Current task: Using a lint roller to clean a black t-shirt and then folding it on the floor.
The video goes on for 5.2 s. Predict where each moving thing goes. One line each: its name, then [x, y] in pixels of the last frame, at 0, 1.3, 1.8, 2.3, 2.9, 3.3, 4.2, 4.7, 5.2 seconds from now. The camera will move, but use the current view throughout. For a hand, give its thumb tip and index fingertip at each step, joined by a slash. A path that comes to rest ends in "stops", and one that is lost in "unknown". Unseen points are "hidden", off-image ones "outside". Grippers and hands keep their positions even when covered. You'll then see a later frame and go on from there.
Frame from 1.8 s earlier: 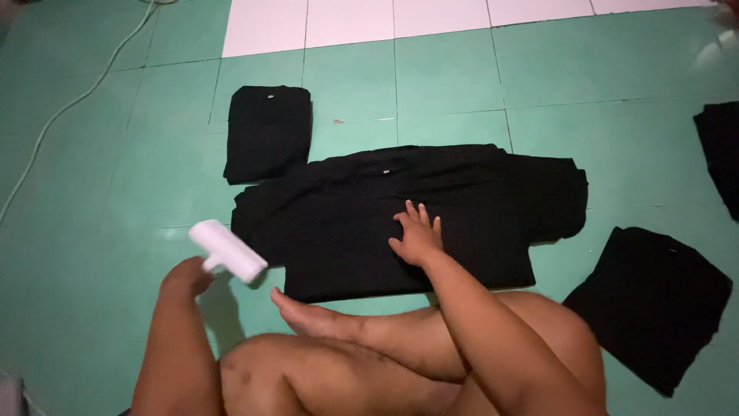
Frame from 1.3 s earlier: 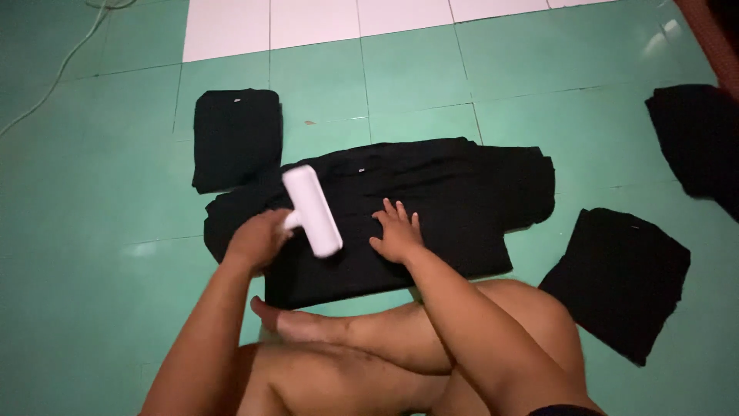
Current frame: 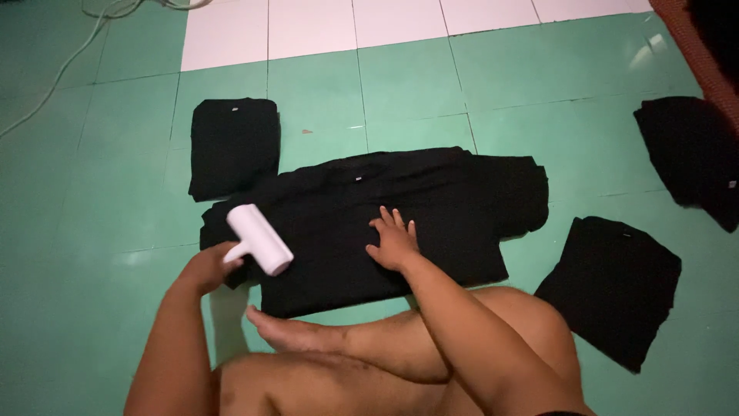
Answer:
white lint roller: [259, 240] [219, 263] [287, 228] [230, 256] [290, 208] [375, 191] [359, 225] [359, 222] [350, 197]
left hand: [239, 264]/[240, 248] [202, 287]/[202, 274] [265, 253]/[264, 235] [210, 282]/[210, 268] [269, 235]/[267, 221] [362, 249]/[359, 236] [323, 213]/[312, 186] [280, 239]/[260, 222] [357, 211]/[362, 226]
right hand: [368, 249]/[372, 226] [367, 246]/[370, 224] [368, 245]/[371, 223] [368, 247]/[371, 224] [359, 249]/[364, 226] [367, 214]/[373, 218] [368, 238]/[378, 240] [367, 238]/[376, 237] [353, 228]/[355, 230]

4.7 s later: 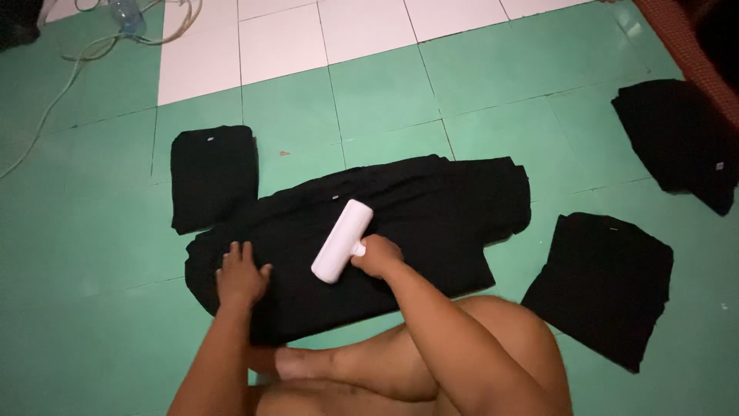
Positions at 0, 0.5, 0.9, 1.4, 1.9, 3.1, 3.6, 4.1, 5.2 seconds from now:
white lint roller: [343, 242] [330, 218] [317, 212] [324, 234] [223, 265] [367, 199] [355, 206] [351, 206] [345, 213]
left hand: [268, 264]/[248, 249] [337, 233]/[344, 247] [333, 233]/[325, 241] [318, 254]/[309, 251] [210, 281]/[202, 281] [338, 237]/[336, 226] [313, 198]/[307, 189] [325, 236]/[309, 208] [226, 288]/[205, 290]
right hand: [352, 257]/[362, 255] [336, 249]/[339, 250] [339, 283]/[348, 278] [344, 285]/[356, 284] [344, 278]/[357, 281] [362, 217]/[364, 222] [353, 226]/[359, 231] [351, 227]/[358, 232] [347, 237]/[355, 239]

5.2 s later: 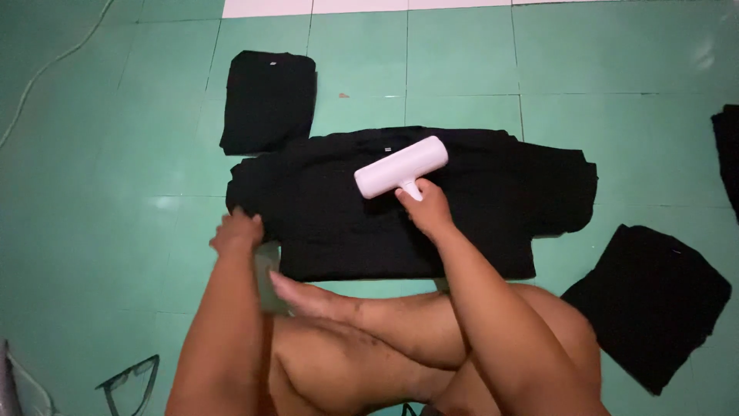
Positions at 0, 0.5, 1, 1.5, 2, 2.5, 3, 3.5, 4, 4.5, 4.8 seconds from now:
white lint roller: [402, 169] [356, 233] [406, 199] [444, 173] [494, 149] [456, 157] [518, 139] [480, 179] [474, 159] [551, 146] [487, 174]
left hand: [263, 217]/[242, 213] [309, 211]/[285, 188] [384, 252]/[385, 212] [391, 254]/[399, 216] stops
right hand: [399, 194]/[405, 197] [369, 245]/[378, 240] [419, 209]/[430, 206] [434, 164]/[459, 161] [475, 139]/[516, 126] [440, 150]/[469, 135] [496, 129]/[542, 115] [461, 168]/[494, 156] [461, 145]/[497, 127] [533, 135]/[581, 126] [480, 158]/[515, 143]

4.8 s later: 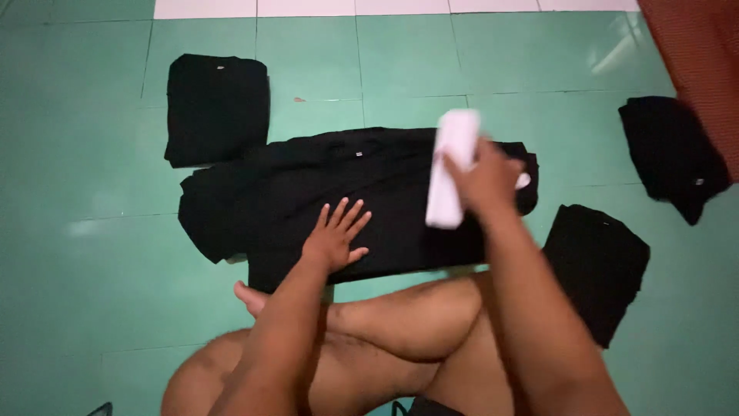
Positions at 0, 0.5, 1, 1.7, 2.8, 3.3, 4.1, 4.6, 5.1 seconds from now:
white lint roller: [455, 169] [425, 214] [434, 216] [481, 196] [491, 238] [549, 243] stops
left hand: [367, 253]/[369, 216] [272, 215]/[247, 199] [356, 272]/[362, 244] [330, 257]/[330, 244] [328, 265]/[323, 252] [328, 266]/[323, 259] [271, 256]/[272, 258] [327, 263]/[328, 260] [325, 253]/[324, 255]
right hand: [445, 155]/[474, 139] [409, 199]/[434, 189] [425, 193]/[444, 197] [495, 168]/[477, 164] [496, 261]/[499, 238] [454, 238]/[449, 220] [389, 268]/[386, 247] [389, 252]/[392, 249] [383, 255]/[381, 244]

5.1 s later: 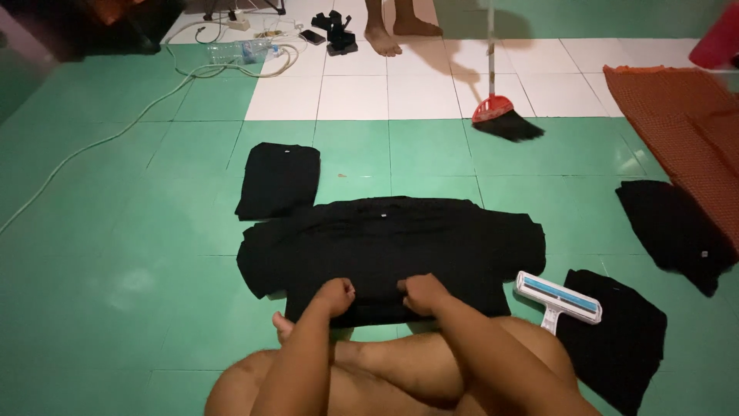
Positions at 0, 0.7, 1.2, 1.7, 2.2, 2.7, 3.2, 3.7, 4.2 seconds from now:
left hand: [353, 294]/[352, 297] [347, 293]/[348, 298] [363, 322]/[366, 298] [365, 290]/[364, 292] [359, 298]/[359, 289] [315, 299]/[316, 302] [312, 306]/[313, 305] [317, 303]/[317, 301] [319, 301]/[318, 304]
right hand: [404, 300]/[402, 292] [405, 287]/[408, 289] [406, 316]/[413, 300] [397, 303]/[402, 291] [404, 298]/[403, 289] [452, 290]/[450, 288] [467, 289]/[467, 286] [409, 255]/[415, 217] [401, 292]/[397, 283]

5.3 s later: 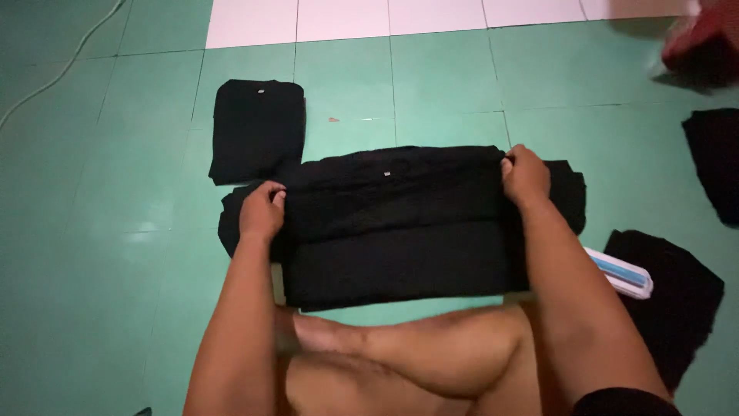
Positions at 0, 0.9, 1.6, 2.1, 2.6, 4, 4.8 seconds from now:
white lint roller: [615, 273] [615, 273] [594, 266] [542, 193] [339, 186] [300, 203] [416, 180]
left hand: [282, 196]/[283, 192] [313, 189]/[303, 177] [287, 240]/[270, 231] [307, 241]/[295, 212] [300, 235]/[288, 208] [285, 216]/[278, 191] [289, 215]/[280, 190]
right hand: [505, 161]/[508, 160] [515, 163]/[518, 152] [553, 291]/[588, 295] [538, 237]/[552, 247] [345, 213]/[355, 212] [274, 196]/[307, 173] [392, 173]/[423, 147]

